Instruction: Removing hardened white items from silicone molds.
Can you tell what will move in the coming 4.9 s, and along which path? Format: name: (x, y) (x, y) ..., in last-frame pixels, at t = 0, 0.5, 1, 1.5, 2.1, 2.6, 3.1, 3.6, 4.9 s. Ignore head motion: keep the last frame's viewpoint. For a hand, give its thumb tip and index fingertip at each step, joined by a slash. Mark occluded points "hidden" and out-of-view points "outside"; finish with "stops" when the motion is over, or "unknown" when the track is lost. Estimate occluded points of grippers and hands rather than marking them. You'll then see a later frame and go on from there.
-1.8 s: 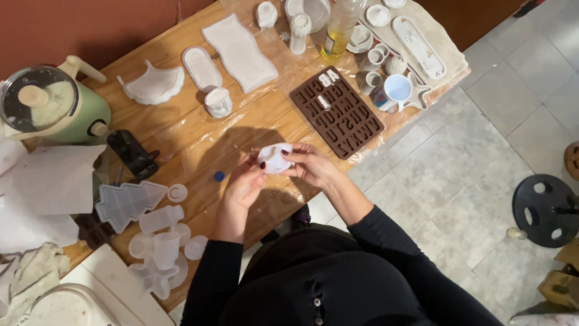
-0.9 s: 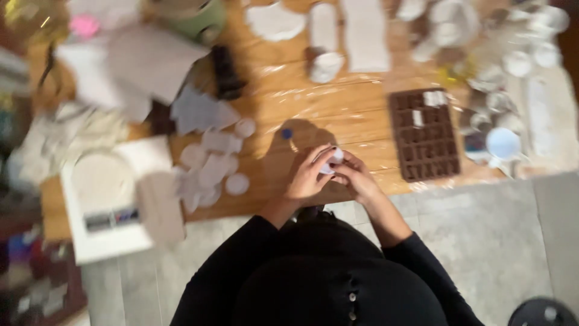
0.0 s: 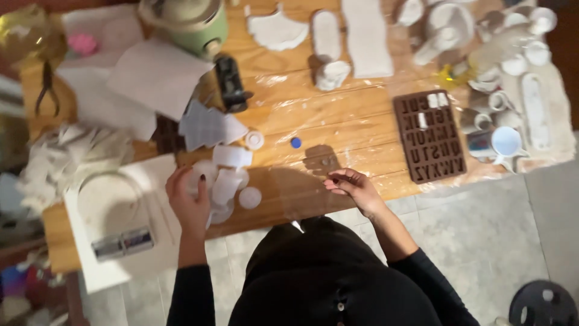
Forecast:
oval translucent silicone mold: (326, 34) (326, 34) (320, 32) (336, 16) (360, 157) (365, 169) (362, 169) (365, 169) (366, 163)
white oval cast tray: (326, 34) (326, 34) (320, 32) (337, 17) (361, 153) (365, 169) (362, 169) (365, 169) (365, 165)
left hand: (204, 179)/(194, 171) (300, 172)/(302, 165) (296, 192)/(295, 187) (291, 189)/(293, 183) (346, 162)/(347, 144) (356, 163)/(345, 156) (349, 163)/(346, 166) (348, 162)/(346, 165) (349, 147)/(346, 148)
right hand: (338, 182)/(331, 176) (384, 103)/(384, 94) (301, 39)/(332, 3) (332, 5)/(334, 14) (351, 179)/(396, 135) (381, 177)/(385, 175) (381, 177)/(381, 177) (384, 175)/(383, 177) (389, 160)/(391, 163)

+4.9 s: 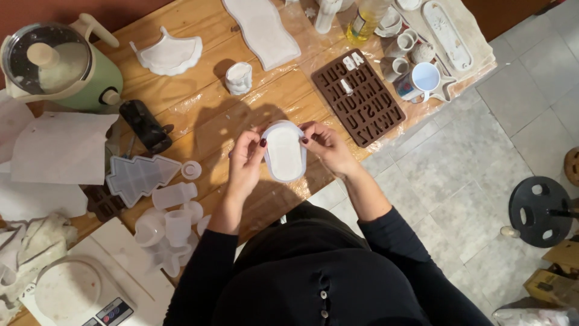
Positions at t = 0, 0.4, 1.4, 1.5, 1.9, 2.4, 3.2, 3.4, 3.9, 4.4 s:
oval translucent silicone mold: (284, 150) (294, 156) (284, 149) (283, 148) (287, 144) (283, 126) (288, 145) (286, 144) (289, 140) (287, 147)
white oval cast tray: (284, 152) (294, 156) (284, 149) (283, 148) (287, 144) (283, 126) (288, 145) (286, 144) (289, 142) (287, 148)
left hand: (265, 140)/(262, 142) (268, 143)/(266, 134) (241, 148)/(242, 152) (238, 150)/(239, 152) (243, 147)/(244, 148) (250, 139)/(246, 141) (252, 135)/(259, 124) (272, 119)/(275, 108) (268, 123)/(267, 117) (261, 119)/(265, 120)
right hand: (302, 140)/(306, 142) (305, 135)/(307, 140) (326, 139)/(326, 140) (328, 138)/(325, 140) (329, 124)/(321, 126) (317, 119)/(312, 120) (319, 114)/(316, 118) (308, 114)/(307, 118) (309, 120)/(314, 120) (310, 115)/(310, 118)

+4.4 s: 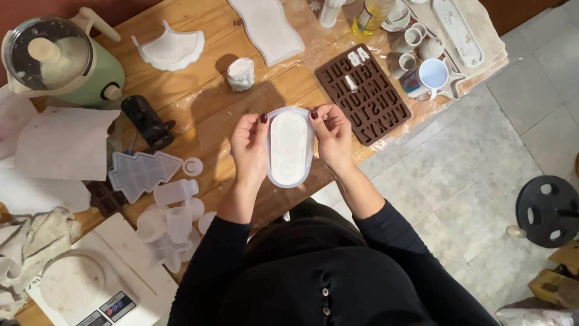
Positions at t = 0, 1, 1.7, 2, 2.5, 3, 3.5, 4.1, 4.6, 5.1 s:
oval translucent silicone mold: (289, 147) (289, 148) (288, 148) (284, 138) (285, 130) (289, 147) stops
white oval cast tray: (289, 148) (289, 150) (290, 152) (290, 142) (294, 126) (291, 143) stops
left hand: (263, 118)/(267, 118) (265, 122)/(270, 115) (262, 124)/(272, 121) (259, 122)/(262, 113) (274, 139)/(271, 128) (277, 157)/(281, 156) (280, 159)/(284, 164) (271, 166)/(274, 168) (271, 165)/(273, 166) (273, 165)/(279, 160)
right hand: (312, 114)/(313, 117) (307, 113)/(308, 118) (301, 113)/(302, 115) (311, 127)/(301, 125) (315, 124)/(306, 121) (307, 146)/(303, 144) (305, 153)/(300, 153) (307, 158)/(303, 155) (307, 157)/(302, 154) (306, 156)/(301, 151)

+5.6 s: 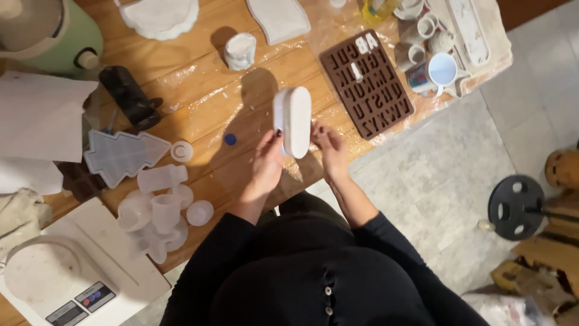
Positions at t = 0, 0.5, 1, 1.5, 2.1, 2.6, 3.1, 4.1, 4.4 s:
oval translucent silicone mold: (284, 120) (303, 118) (307, 123) (327, 124) (331, 124) (313, 128) (313, 125) (324, 122) (325, 111)
white oval cast tray: (300, 121) (314, 125) (322, 125) hidden hidden (334, 129) (335, 136) (344, 125) (348, 111)
left hand: (279, 136)/(286, 130) (293, 139)/(299, 138) (297, 142)/(299, 138) (314, 172)/(316, 162) (319, 170)/(316, 159) (321, 141)/(314, 121) (309, 135)/(307, 131) (320, 144)/(311, 122) (315, 175)/(312, 141)
right hand: (317, 133)/(312, 131) (304, 136)/(309, 112) (313, 139)/(312, 119) (345, 128)/(325, 119) (344, 128)/(324, 115) (311, 152)/(330, 102) (313, 161)/(330, 112) (323, 147)/(340, 100) (350, 105)/(338, 98)

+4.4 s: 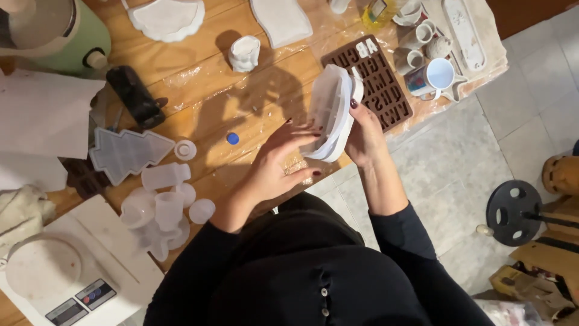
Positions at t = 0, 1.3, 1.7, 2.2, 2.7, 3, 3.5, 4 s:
oval translucent silicone mold: (329, 111) (358, 141) (356, 139) (331, 137) (331, 141) (334, 139) (361, 137) (362, 128)
white oval cast tray: (351, 113) hidden hidden (362, 114) (363, 115) (366, 115) hidden hidden
left hand: (318, 172)/(317, 138) (323, 146)/(319, 138) (320, 143)/(316, 136) (327, 151)/(324, 140) (324, 151)/(325, 145) (326, 148)/(326, 142) (325, 153)/(323, 147) (348, 197)/(337, 174)
right hand: (353, 107)/(342, 101) (356, 152)/(340, 127) (352, 148)/(336, 114) (348, 158)/(334, 116) (348, 160)/(334, 121) (338, 160)/(334, 119) (363, 154)/(343, 109) (367, 153)/(342, 117)

